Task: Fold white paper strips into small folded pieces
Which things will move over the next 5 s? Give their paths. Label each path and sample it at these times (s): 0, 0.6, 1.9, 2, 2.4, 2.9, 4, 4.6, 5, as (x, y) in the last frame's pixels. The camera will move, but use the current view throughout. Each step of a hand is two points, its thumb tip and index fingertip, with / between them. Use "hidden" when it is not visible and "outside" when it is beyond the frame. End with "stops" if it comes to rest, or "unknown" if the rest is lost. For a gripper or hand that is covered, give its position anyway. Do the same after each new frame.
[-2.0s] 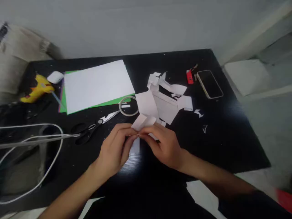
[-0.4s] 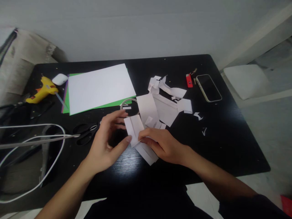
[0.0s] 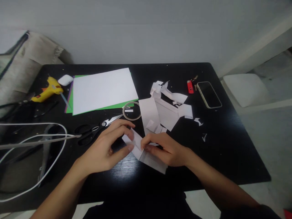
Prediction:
creased white paper strip: (141, 151) (142, 157) (141, 158) (141, 158) (140, 155) (141, 153) (141, 150) stops
left hand: (129, 143)/(132, 140) (136, 151)/(134, 157) (137, 155)/(138, 156) (138, 155)/(137, 156) (137, 149)/(135, 151) (138, 151)/(137, 152) (137, 143)/(137, 146) (138, 143)/(139, 145) (139, 153)/(136, 145)
right hand: (146, 147)/(143, 151) (145, 149)/(143, 154) (138, 156)/(140, 155) (138, 155)/(140, 156) (138, 152)/(140, 152) (139, 151)/(139, 151) (141, 147)/(141, 147) (141, 145)/(139, 142) (141, 146)/(141, 145)

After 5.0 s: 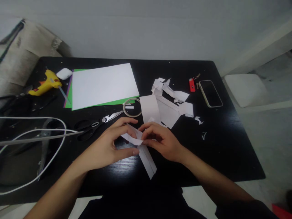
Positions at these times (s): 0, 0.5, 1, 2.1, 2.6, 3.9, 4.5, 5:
creased white paper strip: (141, 146) (143, 154) (145, 155) (137, 139) (139, 143) (135, 144) (134, 147) (134, 147)
left hand: (139, 149)/(137, 141) (137, 156)/(136, 150) (136, 155)/(137, 151) (138, 137)/(137, 137) (136, 147)/(143, 137) (135, 143)/(144, 134) stops
right hand: (142, 143)/(142, 142) (141, 149)/(141, 147) (142, 153)/(141, 149) (142, 144)/(137, 130) (145, 143)/(141, 130) (144, 137)/(143, 130) (143, 142)/(142, 133) (143, 140)/(144, 132)

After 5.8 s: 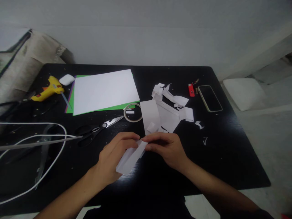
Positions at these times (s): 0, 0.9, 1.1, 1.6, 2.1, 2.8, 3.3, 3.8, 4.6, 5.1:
creased white paper strip: (134, 156) (137, 163) (135, 165) (136, 162) (138, 161) (136, 138) (135, 129) (135, 130) (134, 137) (133, 137)
left hand: (133, 150)/(138, 146) (136, 144)/(137, 145) (137, 146)/(138, 147) (140, 149)/(137, 148) (140, 152)/(140, 147) (133, 149)/(132, 138) (134, 137)/(134, 134) (132, 136)/(131, 138) (132, 145)/(135, 143) (134, 144)/(135, 143)
right hand: (142, 149)/(143, 141) (149, 153)/(136, 148) (149, 155)/(139, 153) (146, 157)/(143, 156) (149, 156)/(143, 155) (143, 140)/(149, 135) (143, 137)/(148, 130) (143, 136)/(147, 130) (141, 144)/(143, 134) (140, 146)/(143, 133)

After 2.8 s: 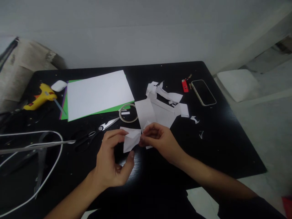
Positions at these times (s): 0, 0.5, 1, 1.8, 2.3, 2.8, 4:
creased white paper strip: (132, 138) (131, 129) (131, 131) (130, 137) stops
left hand: (130, 149)/(127, 139) (130, 137)/(130, 135) (128, 137)/(127, 138) (129, 145)/(131, 143) (131, 144)/(131, 144) (132, 146)/(138, 142) (133, 147)/(143, 141)
right hand: (138, 140)/(145, 134) (139, 137)/(144, 129) (138, 135)/(143, 129) (137, 144)/(140, 133) (137, 146)/(140, 132) (136, 146)/(140, 134) (138, 144)/(141, 136)

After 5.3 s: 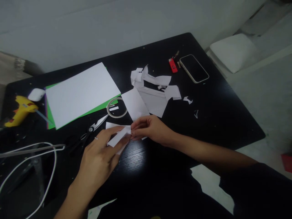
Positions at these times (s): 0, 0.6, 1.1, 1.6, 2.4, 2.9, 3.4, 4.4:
creased white paper strip: (120, 134) (120, 135) (121, 134) (121, 134) (125, 134) (129, 149) (126, 151) (119, 156)
left hand: (119, 142)/(131, 135) (123, 143)/(131, 135) (124, 142)/(129, 134) (122, 142)/(129, 133) (116, 147)/(111, 142) (122, 140)/(128, 136) (121, 148)/(127, 138) (120, 152)/(111, 149)
right hand: (128, 137)/(131, 130) (126, 138)/(130, 129) (127, 137)/(131, 127) (127, 139)/(131, 127) (128, 136)/(130, 125) (131, 145)/(131, 133) (131, 142)/(130, 133) (129, 157)/(124, 141)

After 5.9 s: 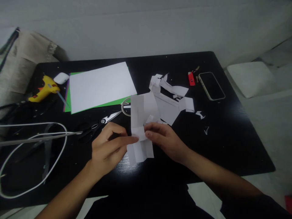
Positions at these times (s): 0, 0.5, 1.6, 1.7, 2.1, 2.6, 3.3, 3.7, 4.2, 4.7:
creased white paper strip: (140, 133) (142, 128) (144, 131) (144, 132) (143, 133) (143, 132) (143, 132) (144, 146) (141, 133) (142, 131)
left hand: (128, 138)/(139, 139) (137, 133)/(137, 138) (139, 140)/(139, 131) (139, 139)/(139, 131) (138, 133)/(139, 138) (138, 134)/(138, 139) (140, 134)/(139, 132) (134, 137)/(137, 138) (129, 131)/(131, 121) (137, 133)/(137, 130)
right hand: (143, 133)/(142, 135) (140, 135)/(144, 135) (140, 135)/(140, 133) (140, 135)/(140, 133) (139, 139)/(140, 133) (139, 140)/(140, 133) (138, 139)/(138, 135) (145, 134)/(145, 133) (140, 136)/(141, 128) (145, 128)/(145, 131)

